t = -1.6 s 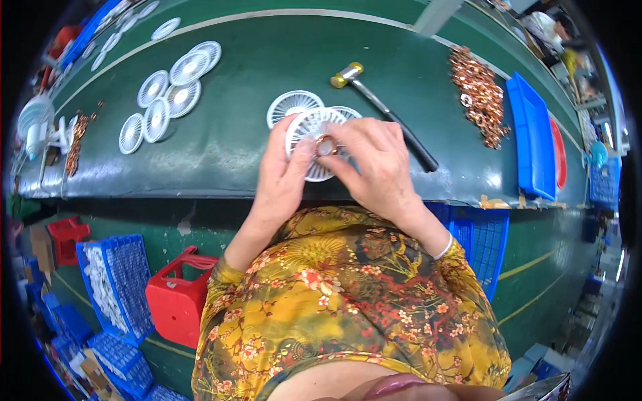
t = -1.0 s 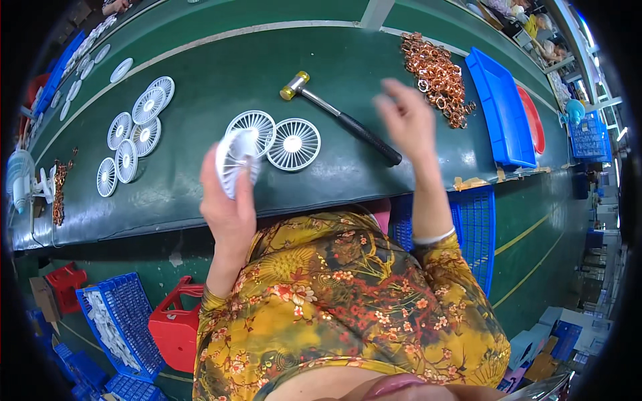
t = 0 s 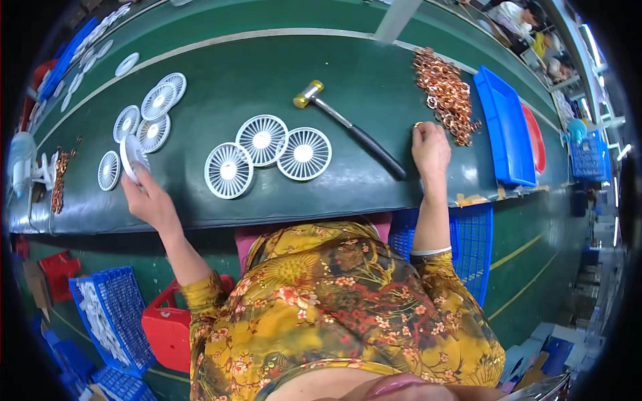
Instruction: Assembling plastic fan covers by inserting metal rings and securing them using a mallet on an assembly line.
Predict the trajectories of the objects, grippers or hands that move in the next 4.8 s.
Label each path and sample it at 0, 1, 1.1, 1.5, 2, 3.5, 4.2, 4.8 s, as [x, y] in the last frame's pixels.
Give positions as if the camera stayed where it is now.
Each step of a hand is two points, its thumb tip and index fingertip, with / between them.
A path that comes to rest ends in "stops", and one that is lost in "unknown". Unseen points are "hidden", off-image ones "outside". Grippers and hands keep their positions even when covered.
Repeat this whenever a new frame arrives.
white fan cover: [134, 160] [311, 172] [307, 169] [346, 203] [377, 210] [179, 167] stops
white fan cover: [159, 101] [159, 101] [159, 101] [159, 101] [159, 101] [172, 93] [315, 147] [320, 155]
copper ring: [417, 126] [327, 164] [326, 158] hidden hidden hidden hidden hidden
copper ring: hidden hidden hidden hidden hidden hidden [329, 152] [318, 158]
left hand: [139, 166]/[137, 162] [310, 163]/[301, 148] [318, 163]/[308, 146] [358, 177]/[352, 158] [385, 206]/[375, 178] [184, 104]/[168, 84] [291, 142]/[300, 132] [307, 162]/[304, 129]
right hand: [416, 128]/[420, 128] [326, 167]/[330, 168] [335, 164]/[336, 165] [367, 189]/[368, 174] [393, 181]/[390, 147] [427, 113]/[438, 117] [334, 163]/[338, 158] [326, 168]/[325, 146]

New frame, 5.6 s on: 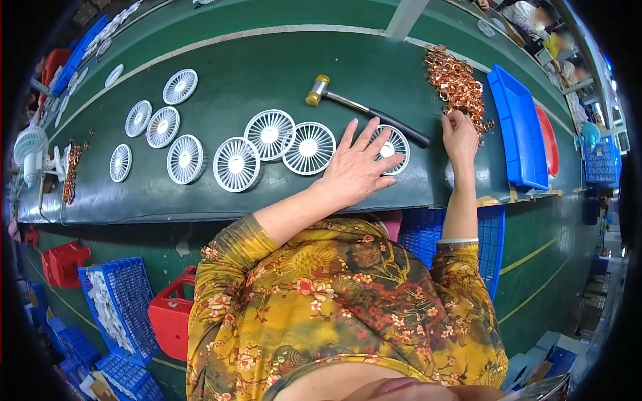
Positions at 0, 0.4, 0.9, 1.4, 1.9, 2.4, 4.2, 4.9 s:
mallet with yellow tips: [368, 110] [368, 110] [368, 110] [368, 110] [368, 110] [385, 115] [433, 206] [367, 166]
white fan cover: [385, 149] [383, 163] stops
white fan cover: [162, 126] [162, 126] [177, 110] [321, 137] [331, 205] [165, 148] [150, 169] [150, 169]
copper ring: hidden [447, 126] [402, 118] [331, 139] [336, 203] [172, 145] hidden hidden
left hand: [388, 180]/[396, 156] [267, 118]/[258, 97] [177, 108]/[177, 106] [311, 137]/[307, 116] [333, 210]/[334, 162] [180, 153]/[160, 138] [343, 198]/[355, 121] [333, 166]/[311, 87]
right hand: [444, 115]/[449, 118] [442, 131]/[444, 129] [398, 134]/[404, 125] [331, 153]/[339, 147] [348, 219]/[338, 198] [413, 129]/[413, 112] [453, 224]/[452, 212] [405, 195]/[398, 172]

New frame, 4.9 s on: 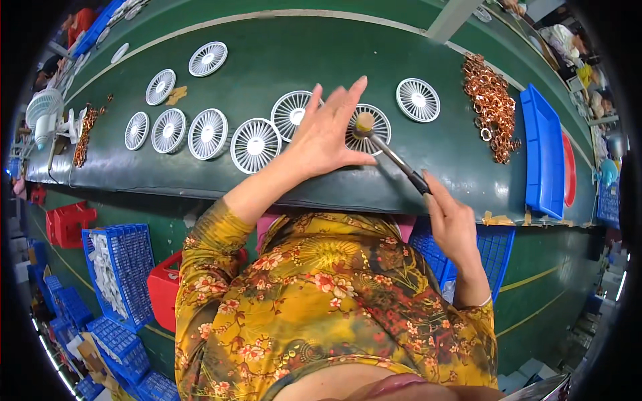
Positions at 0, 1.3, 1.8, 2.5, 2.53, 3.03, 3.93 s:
mallet with yellow tips: [400, 164] [341, 174] [312, 156] [308, 202] [305, 202] [281, 155] outside
white fan cover: [208, 134] [215, 140] [276, 132] [288, 136] stops
white fan cover: [169, 130] [169, 130] [169, 130] [179, 132] [179, 131] [233, 143] outside
left hand: [366, 157]/[358, 75] [292, 159]/[246, 91] [296, 154]/[246, 95] [222, 125]/[171, 104] [217, 125]/[170, 106] [271, 152]/[224, 104] [268, 25]/[251, 1]
right hand: [432, 199]/[428, 176] [391, 196]/[381, 169] [376, 174]/[365, 149] [377, 198]/[364, 176] [373, 197]/[361, 176] [342, 164]/[336, 141] [377, 35]/[392, 35]

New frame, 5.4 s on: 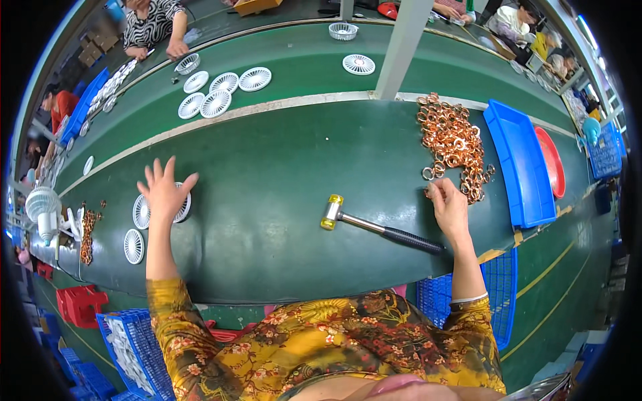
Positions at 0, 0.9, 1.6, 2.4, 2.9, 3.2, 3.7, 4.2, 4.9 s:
white fan cover: [176, 203] [227, 266] [298, 256] [303, 263] [299, 247] stops
white fan cover: [142, 211] [142, 211] [142, 211] [142, 211] [142, 211] [157, 203] [301, 252] [322, 246] [243, 230]
copper ring: [428, 192] [373, 212] [312, 246] hidden hidden hidden hidden hidden hidden
copper ring: hidden hidden hidden hidden [428, 194] [413, 203] [371, 228] [331, 238] [247, 223]
left hand: [193, 179]/[172, 160] [230, 266]/[210, 240] [295, 245]/[292, 226] [307, 267]/[297, 244] [262, 225]/[241, 205] [169, 201]/[157, 194] [281, 233]/[288, 224] [316, 239]/[313, 221] [250, 232]/[235, 216]
right hand: [431, 185]/[436, 188] [372, 225]/[376, 218] [325, 256]/[320, 251] [360, 227]/[358, 206] [426, 189]/[431, 185] [420, 196]/[427, 194] [365, 240]/[372, 236] [330, 246]/[336, 238] [436, 162]/[441, 157]

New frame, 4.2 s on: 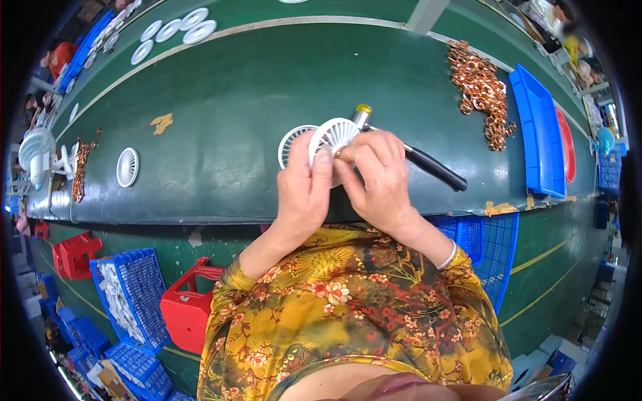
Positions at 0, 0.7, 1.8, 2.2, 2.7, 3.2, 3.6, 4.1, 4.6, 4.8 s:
mallet with yellow tips: [409, 151] [409, 151] [409, 151] [409, 151] [409, 151] [409, 151] [409, 151] [439, 140] [436, 159] [399, 160]
white fan cover: [334, 148] [239, 137] [247, 148] stops
white fan cover: [127, 167] [127, 167] [161, 175] [189, 163] [277, 169] [323, 211] [349, 194] [375, 151] [379, 143] [382, 143]
copper ring: [340, 153] [244, 136] hidden hidden hidden hidden hidden hidden hidden hidden
copper ring: hidden hidden [425, 116] [368, 154] [308, 159] [336, 183] [357, 200] hidden hidden hidden
left hand: [323, 151]/[321, 132] [247, 147]/[231, 126] [155, 181]/[144, 171] [186, 167]/[189, 162] [286, 168]/[274, 143] [325, 214]/[326, 170] [354, 210]/[348, 172] [386, 174]/[390, 150] [376, 164]/[346, 104] [370, 172]/[351, 110]
right hand: [337, 163]/[345, 153] [453, 102]/[459, 100] [423, 125]/[427, 119] [366, 166]/[372, 159] [311, 176]/[315, 169] [337, 230]/[329, 199] [380, 181]/[367, 152] [451, 163]/[444, 167] [431, 187]/[432, 165] [409, 179]/[407, 158]

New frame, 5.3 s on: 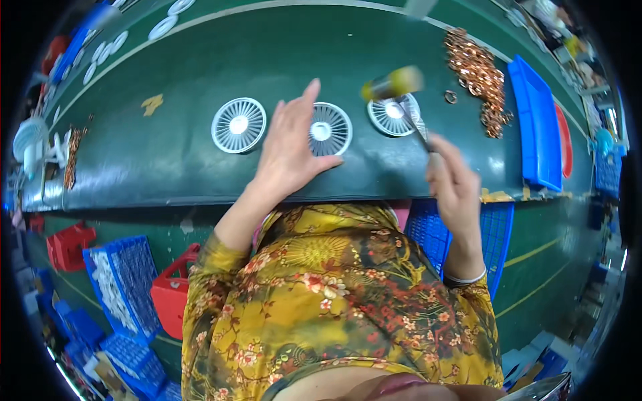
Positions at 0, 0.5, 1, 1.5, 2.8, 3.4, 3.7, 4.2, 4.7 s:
mallet with yellow tips: [419, 130] [374, 184] [328, 153] [449, 128] [466, 126] [459, 136] stops
white fan cover: [322, 130] [348, 96] stops
white fan cover: [239, 125] [246, 127] [283, 133] [322, 119] [307, 150] outside stops
left hand: [332, 159]/[312, 81] [290, 154]/[237, 83] [300, 153]/[252, 86] [331, 151]/[317, 71] [318, 176]/[316, 99] [310, 4]/outside [269, 4]/outside [243, 10]/[225, 4] outside
right hand: [431, 163]/[427, 143] [396, 200]/[387, 176] [357, 165]/[351, 142] [453, 142]/[458, 129] [466, 144]/[469, 123] [365, 31]/[369, 13] [399, 130]/[397, 120] [430, 228]/[428, 223] [407, 222]/[404, 228]

